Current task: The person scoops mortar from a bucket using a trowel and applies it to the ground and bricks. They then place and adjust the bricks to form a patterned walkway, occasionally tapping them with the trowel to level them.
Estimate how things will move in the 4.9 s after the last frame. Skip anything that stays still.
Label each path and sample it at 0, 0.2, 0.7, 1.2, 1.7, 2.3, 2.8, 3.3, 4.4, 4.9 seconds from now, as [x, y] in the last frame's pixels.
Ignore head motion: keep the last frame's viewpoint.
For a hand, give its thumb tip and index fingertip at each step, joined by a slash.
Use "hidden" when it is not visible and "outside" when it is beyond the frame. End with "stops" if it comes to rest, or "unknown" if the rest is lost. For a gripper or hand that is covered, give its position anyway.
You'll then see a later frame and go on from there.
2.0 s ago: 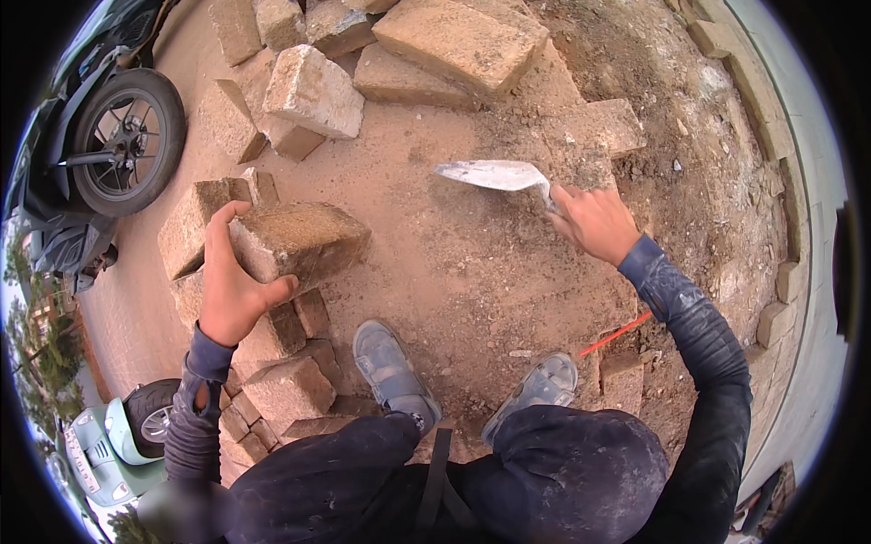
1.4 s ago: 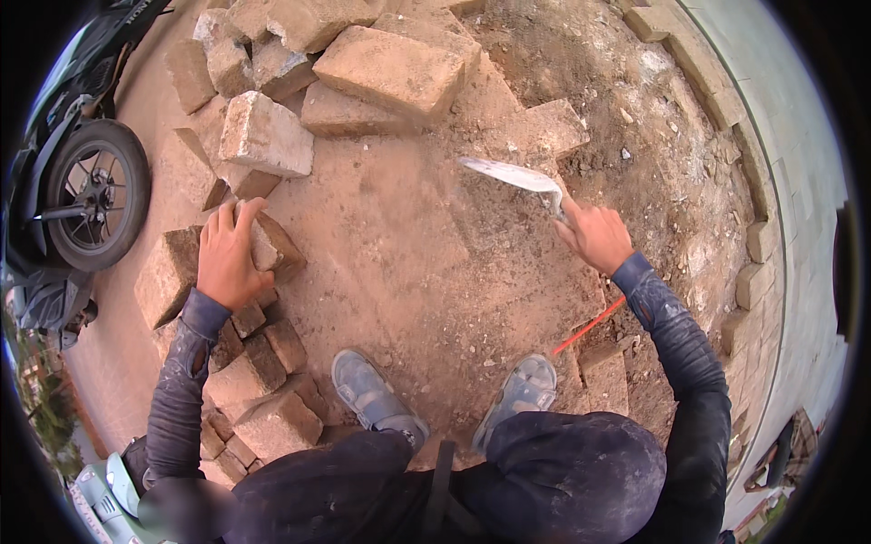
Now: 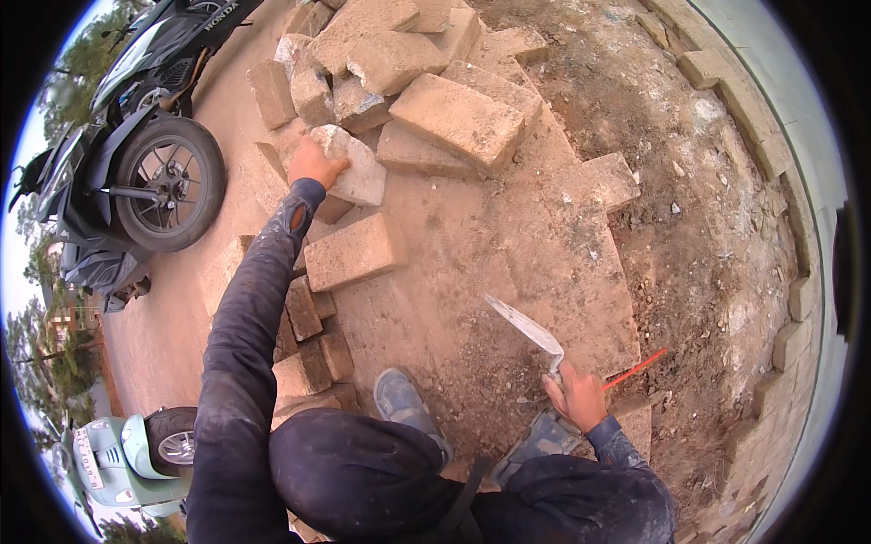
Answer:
steel trowel with wooden handle: [533, 330] [570, 315] [552, 286] [526, 273] [553, 275] [553, 268] [550, 235] [571, 249] [588, 181] [588, 221]
white-stained paving brick: [350, 166] [348, 190] [501, 262] [518, 283] [506, 259] [536, 277] [534, 248] [510, 237] [517, 229] [515, 244]
left hand: [348, 162]/[310, 147] [343, 191]/[312, 161] [439, 276]/[461, 211] [468, 302]/[490, 240] [463, 225]/[441, 206] [474, 286]/[504, 232] [495, 249]/[486, 191] [481, 274]/[461, 207] [507, 261]/[487, 217] [518, 264]/[490, 182]
right hand: [546, 383]/[561, 376] [564, 372]/[577, 363] [537, 350]/[543, 344] [511, 330]/[520, 335] [531, 333]/[538, 335] [544, 315]/[556, 315] [529, 316]/[542, 310] [554, 300]/[564, 300] [589, 259]/[610, 256] [576, 286]/[581, 290]

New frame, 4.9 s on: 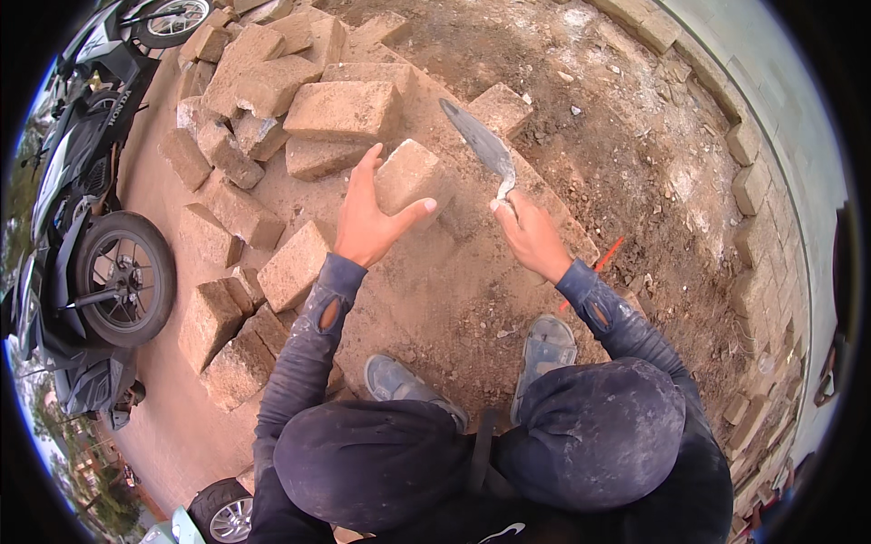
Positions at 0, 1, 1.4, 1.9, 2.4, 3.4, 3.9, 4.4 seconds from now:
steel trowel with wooden handle: [485, 146] [514, 201] [547, 214] [536, 184] [563, 210] [486, 214] [498, 201] [489, 178]
white-stained paving brick: [412, 180] [304, 241] [297, 244] [286, 264] stops
tan paving brick: [342, 112] [342, 112] [342, 112] [332, 103] [385, 149] [433, 237] [436, 221] [433, 171]
left hand: [431, 204]/[383, 145] [326, 275]/[292, 212] [310, 277]/[280, 216] [360, 151]/[405, 90] [369, 202]/[392, 119] [421, 281]/[397, 193] [434, 247]/[399, 174] [435, 198]/[399, 137]
right hand: [497, 205]/[506, 210] [521, 249]/[520, 263] [550, 264]/[546, 278] [536, 245]/[530, 257] [554, 264]/[548, 277] [494, 264]/[501, 272] [499, 256]/[502, 263] [499, 240]/[502, 242]

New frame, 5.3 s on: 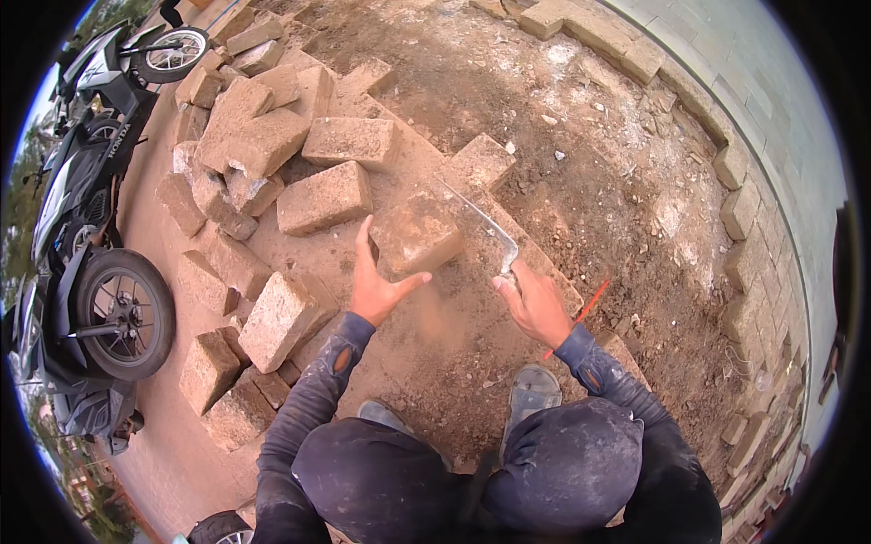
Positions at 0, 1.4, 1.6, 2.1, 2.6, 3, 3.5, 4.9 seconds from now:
steel trowel with wooden handle: [490, 224] [405, 223] [457, 164] [471, 239] [427, 251] [455, 240] [421, 238] [431, 232]
tan paving brick: [416, 235] [429, 232] [437, 224] [412, 243] [390, 256] [400, 252] [382, 256] [381, 226]
left hand: [433, 272]/[378, 213] [438, 259]/[394, 213] [460, 256]/[397, 230] [397, 289]/[400, 192] [386, 289]/[370, 207] [392, 286]/[371, 203] [385, 287]/[360, 207] [384, 242]/[359, 188]
right hand: [500, 282]/[513, 277] [458, 243]/[492, 234] [492, 210]/[524, 213] [459, 302]/[464, 308] [437, 301]/[447, 304] [450, 287]/[457, 293] [437, 293]/[445, 296] [424, 285]/[436, 279]

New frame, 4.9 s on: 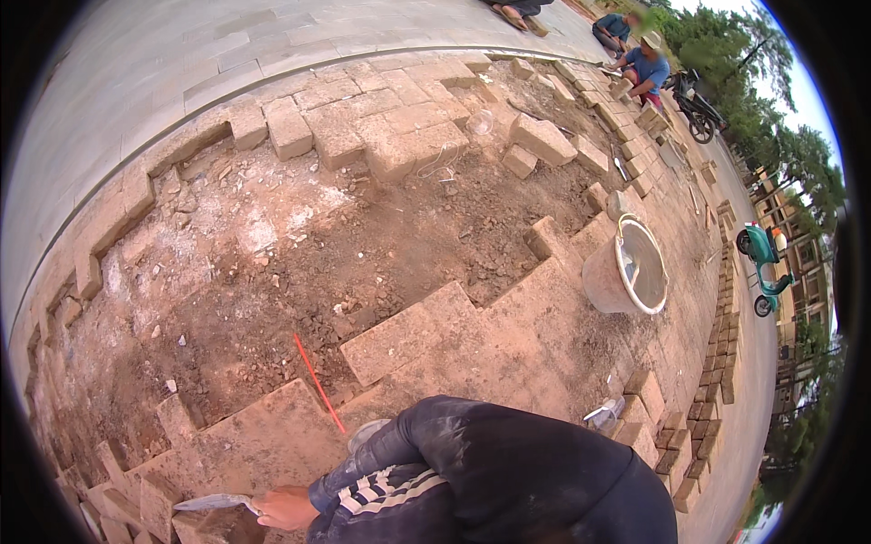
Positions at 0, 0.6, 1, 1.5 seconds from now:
steel trowel with wooden handle: [220, 502] [246, 482] [236, 493] [239, 500]
left hand: [224, 540]/[188, 535] outside/[193, 532] outside/[190, 541] outside
right hand: [263, 521]/[263, 506] [283, 511]/[278, 501] [273, 515]/[275, 505] [281, 513]/[287, 503]

